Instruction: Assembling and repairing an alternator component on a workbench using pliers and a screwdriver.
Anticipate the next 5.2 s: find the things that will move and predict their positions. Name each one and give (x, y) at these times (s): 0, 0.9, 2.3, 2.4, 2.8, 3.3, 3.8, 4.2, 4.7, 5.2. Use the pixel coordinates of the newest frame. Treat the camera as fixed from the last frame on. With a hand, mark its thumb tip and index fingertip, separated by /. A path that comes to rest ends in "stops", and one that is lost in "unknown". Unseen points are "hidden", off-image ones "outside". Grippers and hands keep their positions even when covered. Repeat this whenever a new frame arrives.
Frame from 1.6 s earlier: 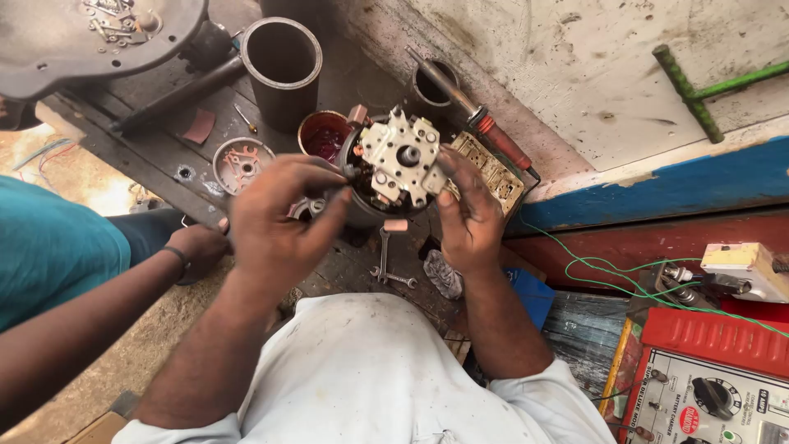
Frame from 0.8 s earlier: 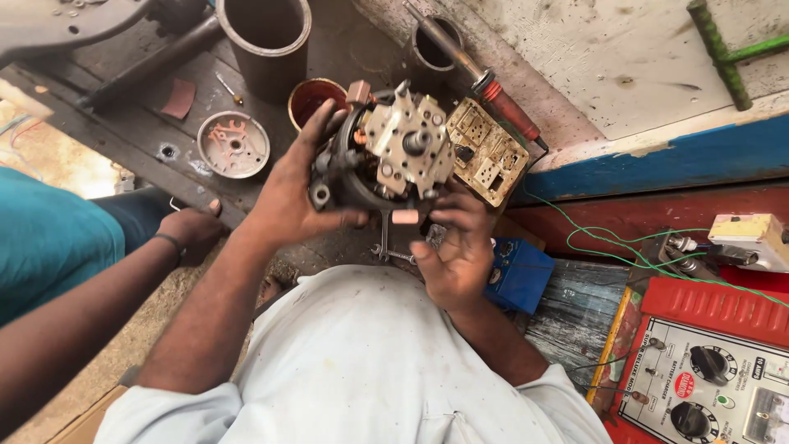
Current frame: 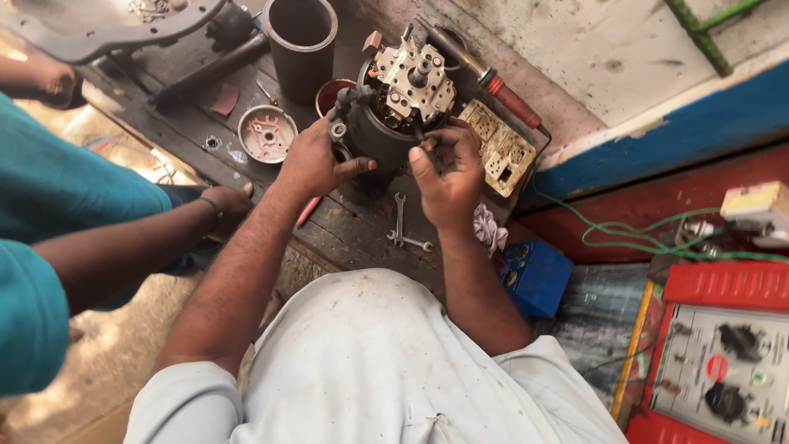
dark cylindrical motor assembly with metal brush plate: (392, 113) (394, 107) (392, 100) (391, 99) (395, 102) (388, 100) (375, 110) (373, 106) (374, 113) (371, 117)
left hand: (374, 171)/(352, 107) (376, 165)/(343, 79) (381, 162)/(333, 84) (381, 163)/(333, 84) (382, 164)/(337, 86) (339, 147)/(302, 48) (365, 110)/(452, 46) (361, 96)/(438, 55) (363, 108)/(438, 57) (365, 112)/(436, 56)
right hand: (415, 151)/(427, 141) (408, 150)/(425, 147) (393, 138)/(416, 131) (395, 139)/(414, 130) (415, 145)/(425, 133) (418, 145)/(430, 131) (408, 146)/(417, 132) (404, 148)/(415, 136) stops

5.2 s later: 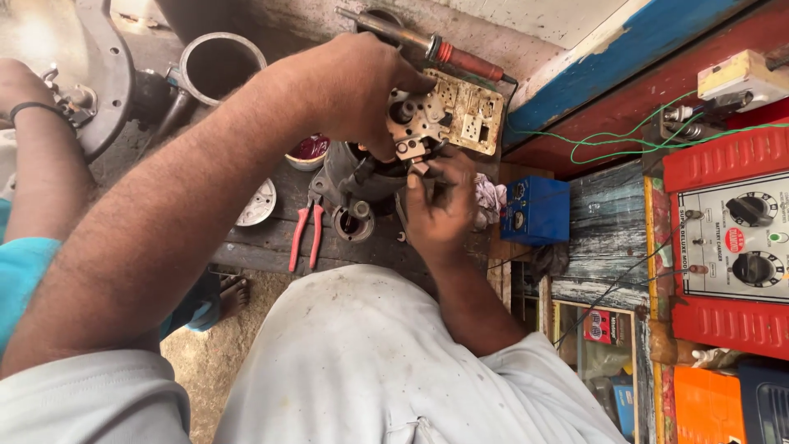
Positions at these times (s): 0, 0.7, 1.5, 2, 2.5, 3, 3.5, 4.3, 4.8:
left hand: (375, 160)/(424, 81) (381, 164)/(428, 82) (378, 159)/(419, 89) (382, 163)/(424, 87) (379, 155)/(425, 78) (389, 168)/(393, 64) (371, 181)/(370, 77) (372, 179)/(370, 92) (379, 175)/(378, 90)
right hand: (414, 175)/(432, 164) (415, 173)/(436, 169) (413, 174)/(432, 170) (421, 171)/(434, 171) (413, 160)/(430, 166) (405, 168)/(424, 93) (391, 173)/(392, 113) stops

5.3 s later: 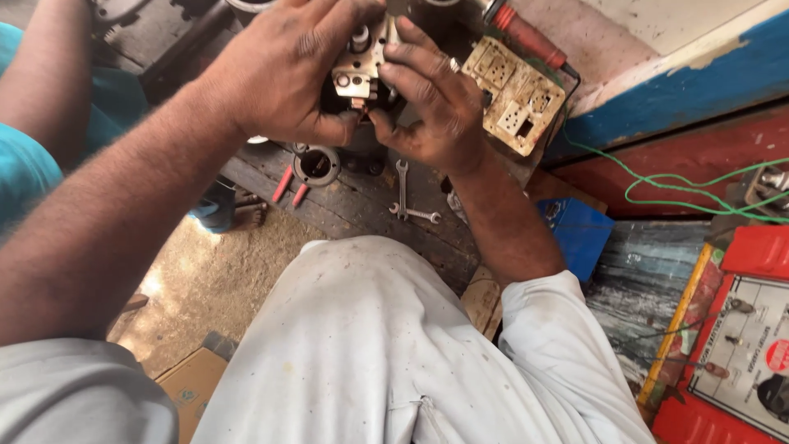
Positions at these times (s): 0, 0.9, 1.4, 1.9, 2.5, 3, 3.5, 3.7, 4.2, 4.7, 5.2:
dark cylindrical motor assembly with metal brush plate: (357, 89) (354, 100) (355, 106) (377, 78) stops
wooden tool drawer: hidden hidden hidden hidden hidden (303, 196) (267, 193) (258, 197) (228, 210) (217, 185) (217, 185)
yellow and grey needle-nose pliers: hidden hidden hidden hidden hidden hidden hidden hidden (193, 184) (185, 138) (258, 172)
left hand: (356, 117)/(372, 10) (344, 119)/(362, 33) (343, 116)/(351, 64) unknown
right hand: (362, 110)/(384, 69) (357, 109)/(375, 75) (422, 117)/(436, 59) (452, 236)/(457, 235) (430, 305)/(438, 297) (406, 294)/(416, 283) (391, 283)/(400, 272) (390, 279)/(398, 266) (391, 261)/(395, 248) (409, 243)/(414, 232) (348, 242)/(353, 177)

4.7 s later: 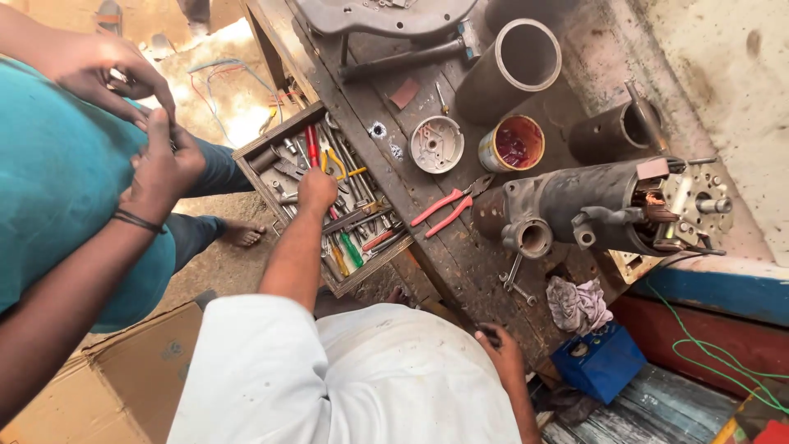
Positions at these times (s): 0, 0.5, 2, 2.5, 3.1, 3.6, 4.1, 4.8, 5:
dark cylindrical motor assembly with metal brush plate: (598, 207) (598, 207) (619, 212) (621, 216) (622, 215) (627, 211) (623, 208) (636, 212) (645, 218)
yellow and grey needle-nose pliers: (329, 157) (423, 240) (585, 283) (584, 289) (585, 284) (594, 291) (592, 286) (597, 296) (604, 300)
left hand: (331, 175)/(320, 172) (408, 273)/(410, 243) (608, 231)/(679, 186) (618, 237)/(682, 189) (614, 239)/(682, 182) (616, 233)/(689, 182) (615, 230)/(687, 180) (619, 223)/(696, 175) (661, 228)/(699, 183)
right hand: (478, 331)/(483, 322) (495, 343)/(503, 284) (576, 312)/(569, 314) (578, 306)/(569, 318) (569, 311)/(567, 314) (575, 319)/(589, 310) (569, 318)/(591, 314) (582, 326)/(563, 309) (590, 331)/(568, 314)

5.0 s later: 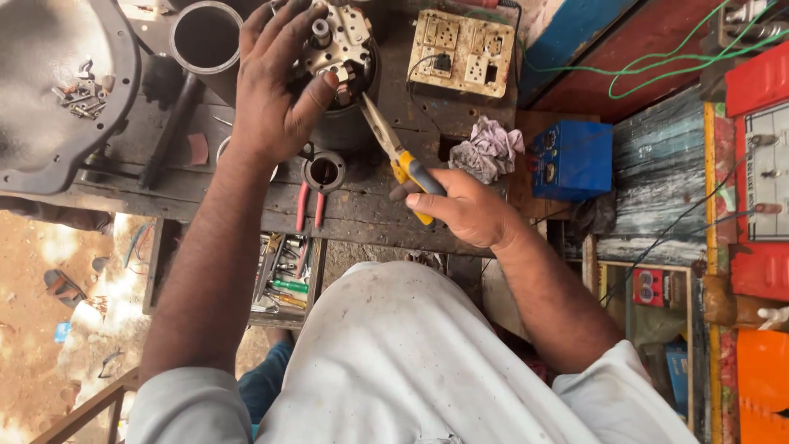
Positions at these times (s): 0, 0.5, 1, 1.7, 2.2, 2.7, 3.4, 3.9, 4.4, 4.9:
dark cylindrical motor assembly with metal brush plate: (337, 76) (332, 86) (339, 88) (339, 88) (323, 96) (330, 99) (333, 106) (335, 102) (334, 90) (327, 81)
yellow and grey needle-nose pliers: (402, 162) (382, 163) (389, 160) (387, 165) (397, 188) (396, 176) (400, 172) (411, 174) (406, 177) (394, 171)
left hand: (337, 77)/(317, 10) (336, 74)/(316, 35) (340, 75)/(318, 32) (337, 109)/(323, 60) (333, 128)/(308, 86) (332, 137)/(316, 85) (343, 146)/(326, 104) (342, 144)/(327, 107) (342, 136)/(342, 67) (360, 115)/(353, 40)
right hand: (408, 201)/(396, 200) (390, 194)/(375, 174) (400, 189)/(386, 178) (399, 189)/(388, 176) (417, 219)/(394, 209) (420, 206)/(408, 212) (425, 198)/(421, 176) (439, 196)/(423, 193) (421, 210)/(414, 204) (394, 208)/(398, 209)

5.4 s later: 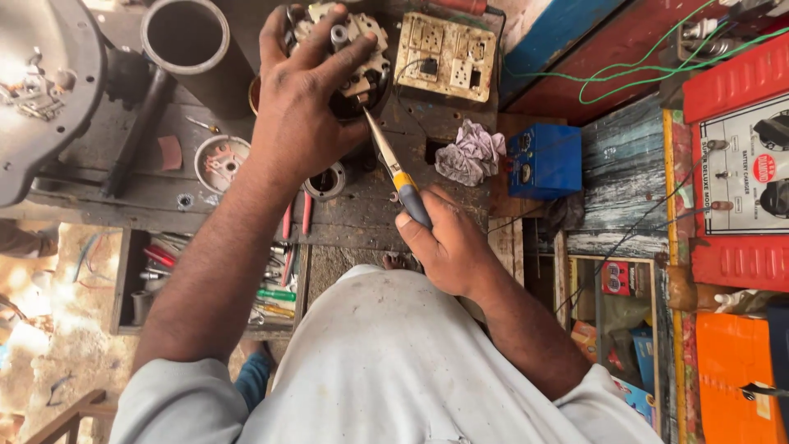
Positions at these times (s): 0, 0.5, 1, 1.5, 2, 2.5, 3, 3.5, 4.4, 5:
dark cylindrical motor assembly with metal brush plate: (345, 79) (347, 80) (347, 78) (345, 79) (345, 83) (348, 88) (349, 98) (344, 104) (345, 120) (342, 118)
yellow and grey needle-nose pliers: (401, 180) (399, 177) (402, 177) (401, 174) (403, 179) (398, 180) (414, 172) (421, 164) (444, 126) (436, 115)
left hand: (373, 118)/(368, 42) (369, 122)/(366, 41) (371, 120)/(366, 44) (368, 120)/(363, 41) (370, 127)/(365, 46) (371, 128)/(367, 53) (377, 144)/(368, 56) (368, 149)/(363, 67) (371, 133)/(356, 57) (377, 128)/(357, 55)
right hand: (401, 217)/(410, 220) (400, 214)/(415, 225) (400, 214)/(410, 223) (399, 214)/(409, 221) (401, 216)/(409, 226) (398, 217)/(411, 229) (426, 210)/(415, 206) (441, 207)/(433, 192) (458, 143)/(462, 122) (449, 137)/(459, 126)

